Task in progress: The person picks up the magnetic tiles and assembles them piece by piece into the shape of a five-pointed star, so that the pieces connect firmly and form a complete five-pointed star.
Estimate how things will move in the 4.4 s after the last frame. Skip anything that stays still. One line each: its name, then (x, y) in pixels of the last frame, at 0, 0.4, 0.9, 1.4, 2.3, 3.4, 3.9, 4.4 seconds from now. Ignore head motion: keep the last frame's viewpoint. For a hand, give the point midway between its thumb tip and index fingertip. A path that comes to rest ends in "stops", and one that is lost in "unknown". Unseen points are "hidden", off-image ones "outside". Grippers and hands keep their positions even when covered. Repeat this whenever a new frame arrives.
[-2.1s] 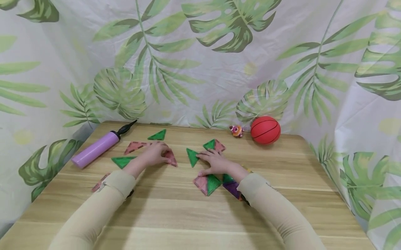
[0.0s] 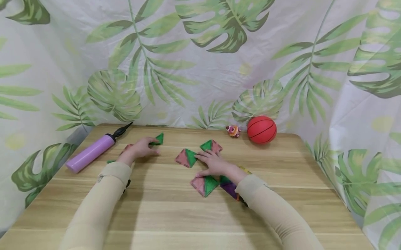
green triangular magnetic tile: (159, 140) (160, 145) (160, 150) (160, 150) (165, 163) (173, 171) (172, 170) hidden
pink triangular magnetic tile: (128, 147) (128, 147) (128, 147) (128, 147) (128, 147) hidden (133, 148) (138, 148)
left hand: (153, 146) (154, 151) (151, 151) (151, 148) (157, 161) (147, 151) (130, 148) (133, 147)

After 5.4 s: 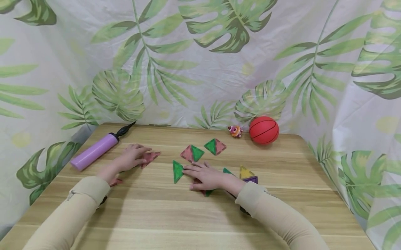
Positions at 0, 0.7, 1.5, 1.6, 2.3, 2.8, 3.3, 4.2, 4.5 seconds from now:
pink triangular magnetic tile: (149, 158) (157, 167) (168, 171) (168, 171) (170, 174) (169, 174) (169, 179) stops
green triangular magnetic tile: (122, 163) (122, 163) (122, 163) (122, 163) (125, 165) (130, 163) (147, 159) (162, 156) (164, 157)
left hand: (143, 155) (153, 164) (164, 170) (163, 170) (124, 163) (125, 162) (142, 158) (154, 156) (155, 157)

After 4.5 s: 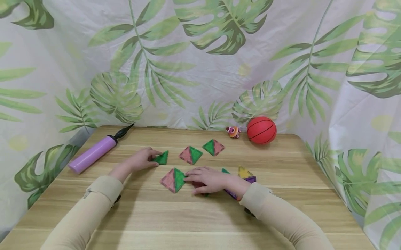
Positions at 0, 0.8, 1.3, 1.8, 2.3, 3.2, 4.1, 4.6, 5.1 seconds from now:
pink triangular magnetic tile: (107, 184) (107, 184) (107, 184) (107, 184) (122, 175) (133, 165) (155, 159) stops
left hand: (154, 158) (154, 161) (140, 162) (115, 171) (125, 165) (129, 163) (148, 158) (156, 153) (185, 148)
right hand: (182, 185) (185, 184) (170, 170) (163, 172) (164, 172) (164, 173) (164, 172) (173, 166) (215, 159)

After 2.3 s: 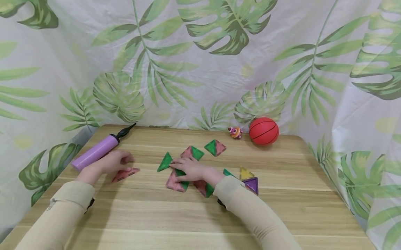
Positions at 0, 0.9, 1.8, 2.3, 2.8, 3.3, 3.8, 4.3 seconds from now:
pink triangular magnetic tile: (124, 174) (136, 165) (157, 159) stops
left hand: (127, 164) (131, 162) (150, 158) (158, 153) (187, 148) (217, 164) (219, 174) (220, 175)
right hand: (165, 171) (166, 173) (166, 172) (175, 166) (217, 160) (239, 165) (236, 171) (237, 171)

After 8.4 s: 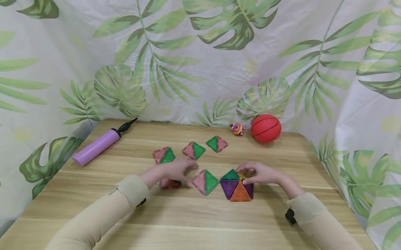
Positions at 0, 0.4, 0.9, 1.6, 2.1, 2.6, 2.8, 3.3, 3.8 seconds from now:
pink and green magnetic tile pair: (206, 182) (206, 181) (203, 178) (205, 162) (212, 165) (213, 171) stops
multicolored five-tile magnetic pentagon: (239, 183) (239, 183) (235, 185) (223, 187) stops
left hand: (188, 174) (198, 177) (194, 168) (196, 152) (202, 155) (202, 161) (202, 162) (195, 161) (168, 171)
right hand: (232, 176) (231, 176) (228, 177) (213, 159) (212, 157) (210, 162) (208, 164) (210, 164) (212, 176)

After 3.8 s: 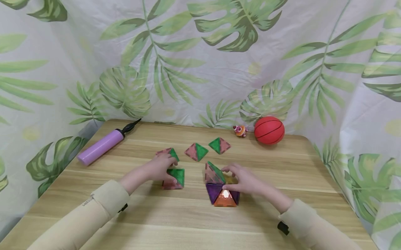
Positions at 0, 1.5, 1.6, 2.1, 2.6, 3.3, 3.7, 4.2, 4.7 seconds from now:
green triangular magnetic tile: (179, 175) (178, 159) (179, 155) (201, 152) (210, 158) (210, 163) (210, 167) stops
pink triangular magnetic tile: (170, 183) (168, 166) (169, 162) (190, 157) (200, 162) (202, 168) stops
pink and green magnetic tile pair: (214, 174) (202, 184) (201, 185) (200, 185) stops
multicolored five-tile magnetic pentagon: (224, 190) (218, 188) (217, 188) (216, 187) (216, 187) (216, 187) (216, 187) (216, 187) (215, 190)
left hand: (171, 171) (166, 154) (167, 149) (188, 144) (196, 148) (196, 154) (196, 157) (189, 152) (165, 144)
right hand: (214, 178) (210, 182) (209, 181) (208, 158) (206, 152) (206, 159) (204, 163) (205, 161) (204, 173)

